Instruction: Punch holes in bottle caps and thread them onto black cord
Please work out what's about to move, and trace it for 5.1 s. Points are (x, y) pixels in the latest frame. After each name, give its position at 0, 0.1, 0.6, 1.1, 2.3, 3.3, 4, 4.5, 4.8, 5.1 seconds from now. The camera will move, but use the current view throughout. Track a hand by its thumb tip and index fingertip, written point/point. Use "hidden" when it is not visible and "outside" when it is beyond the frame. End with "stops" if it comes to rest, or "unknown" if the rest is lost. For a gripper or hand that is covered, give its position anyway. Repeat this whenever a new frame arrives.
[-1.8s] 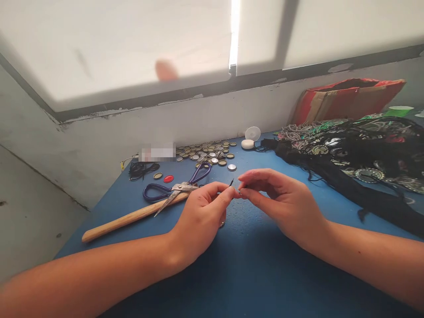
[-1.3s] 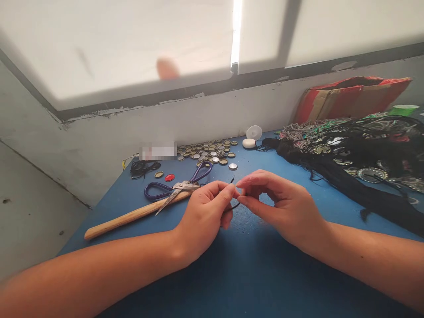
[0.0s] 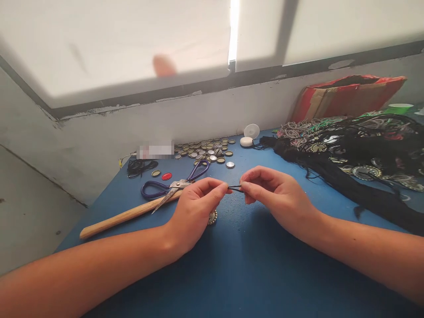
left hand: (228, 183)/(230, 194) (228, 183)/(230, 194) (229, 186)/(231, 195) (229, 187)/(230, 196) (238, 192)/(236, 203) (230, 187)/(237, 200) (237, 198)/(241, 191) (240, 197)/(239, 204) (236, 192)/(235, 197) (235, 191)/(231, 195)
right hand: (243, 184)/(243, 187) (245, 183)/(240, 182) (235, 194)/(235, 188) (240, 190)/(241, 191) (239, 193)/(240, 198) (241, 195)/(237, 199) (242, 199)/(237, 203) (243, 194)/(239, 197) (233, 198)/(234, 197) (234, 196)/(237, 199)

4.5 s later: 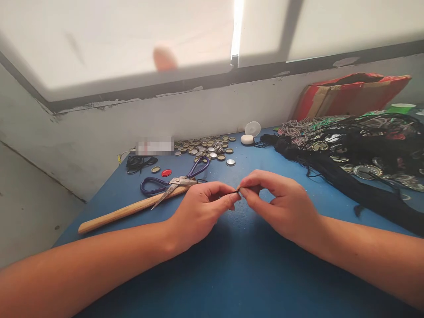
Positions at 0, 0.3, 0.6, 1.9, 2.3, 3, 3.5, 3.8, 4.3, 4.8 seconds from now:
left hand: (241, 194)/(240, 201) (237, 188)/(236, 194) (236, 188)/(232, 191) (239, 187)/(238, 197) (235, 186)/(235, 187) (238, 188)/(235, 196) (236, 186)/(231, 192) stops
right hand: (244, 191)/(240, 194) (235, 195)/(235, 193) (236, 193)/(238, 195) (240, 190)/(239, 192) (240, 191)/(239, 192) (240, 189)/(239, 192) (244, 186)/(245, 181) (238, 195)/(241, 191) (242, 185)/(243, 187) (237, 193)/(229, 181)

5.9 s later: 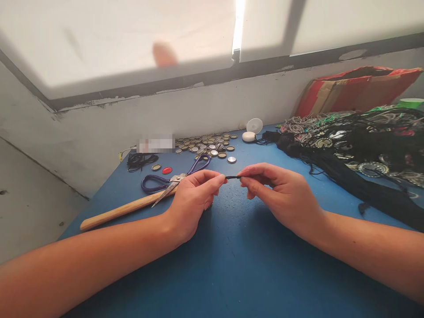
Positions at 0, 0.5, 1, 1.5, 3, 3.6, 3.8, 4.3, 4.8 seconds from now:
black cord: (232, 178) (233, 179) (233, 184) (232, 188) (245, 165) (243, 159) (242, 150) (218, 161) (206, 100)
punched metal bottle cap: hidden hidden hidden hidden (225, 178) (234, 157) (235, 141) (211, 158) (212, 90)
left hand: (226, 175)/(223, 186) (230, 181)/(226, 191) (231, 180)/(229, 188) (231, 180)/(230, 189) (225, 175)/(218, 183) (185, 144)/(172, 157) (171, 131)/(158, 146) (163, 139)/(153, 150) (162, 125)/(152, 147)
right hand: (242, 180)/(240, 178) (245, 174)/(244, 172) (237, 187)/(235, 173) (235, 185)/(232, 176) (278, 138)/(278, 133) (265, 150)/(260, 151) (273, 138)/(266, 141) (262, 148)/(259, 148) (286, 81)/(274, 112)

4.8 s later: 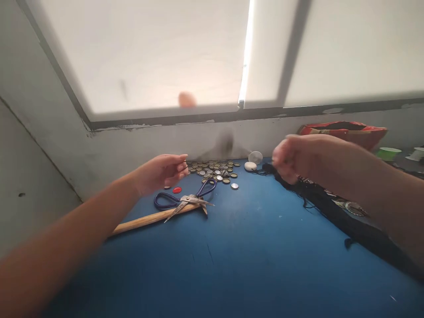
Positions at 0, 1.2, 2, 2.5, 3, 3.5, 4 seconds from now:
black cord: (222, 148) (229, 147) (241, 231) (232, 142) (230, 153) (241, 188) (235, 180)
punched metal bottle cap: (227, 143) (243, 134) (254, 248) (240, 132) (238, 147) (231, 193) (228, 180)
left hand: (189, 158)/(179, 172) (205, 172)/(198, 187) (203, 172)/(199, 188) (205, 175)/(201, 190) (205, 173)/(203, 188) (196, 166)/(185, 180) (184, 163)/(167, 169)
right hand: (269, 149)/(265, 161) (259, 158)/(268, 180) (262, 158)/(270, 181) (262, 161)/(270, 182) (263, 163)/(268, 182) (262, 160)/(264, 172) (272, 171)/(272, 169)

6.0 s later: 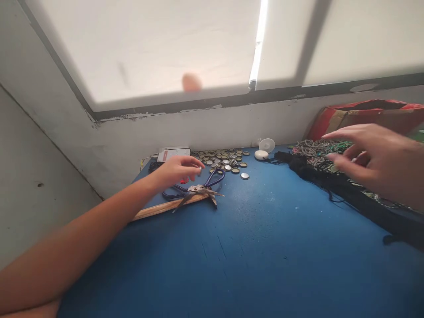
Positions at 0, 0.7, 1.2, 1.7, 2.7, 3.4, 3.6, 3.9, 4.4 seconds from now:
silver bottle cap with pale lining: hidden (234, 239) (239, 233) (243, 228) (243, 228) (243, 228) (243, 227) (243, 217) (247, 215)
blue-handled scissors: (195, 190) (199, 189) (200, 181) (199, 180) (203, 142) (178, 150) (169, 186) (179, 186) hidden
wooden-handled hammer: (161, 208) (161, 208) (161, 208) (161, 208) (161, 208) (161, 208) (161, 208) (161, 208) (178, 209)
left hand: (200, 173)/(203, 171) (196, 200)/(189, 199) (194, 194)/(191, 192) (185, 205)/(186, 205) (193, 162)/(192, 160) (185, 161)/(188, 162) (173, 188)/(174, 186) (189, 188)/(185, 184) (214, 188)/(208, 194)
right hand: (323, 164)/(315, 147) (256, 251)/(237, 234) (243, 228)/(230, 233) (236, 201)/(225, 188) (234, 142)/(230, 147) (225, 208)/(219, 199) (241, 235)/(240, 229) (248, 220)/(237, 216) (259, 212)/(248, 202)

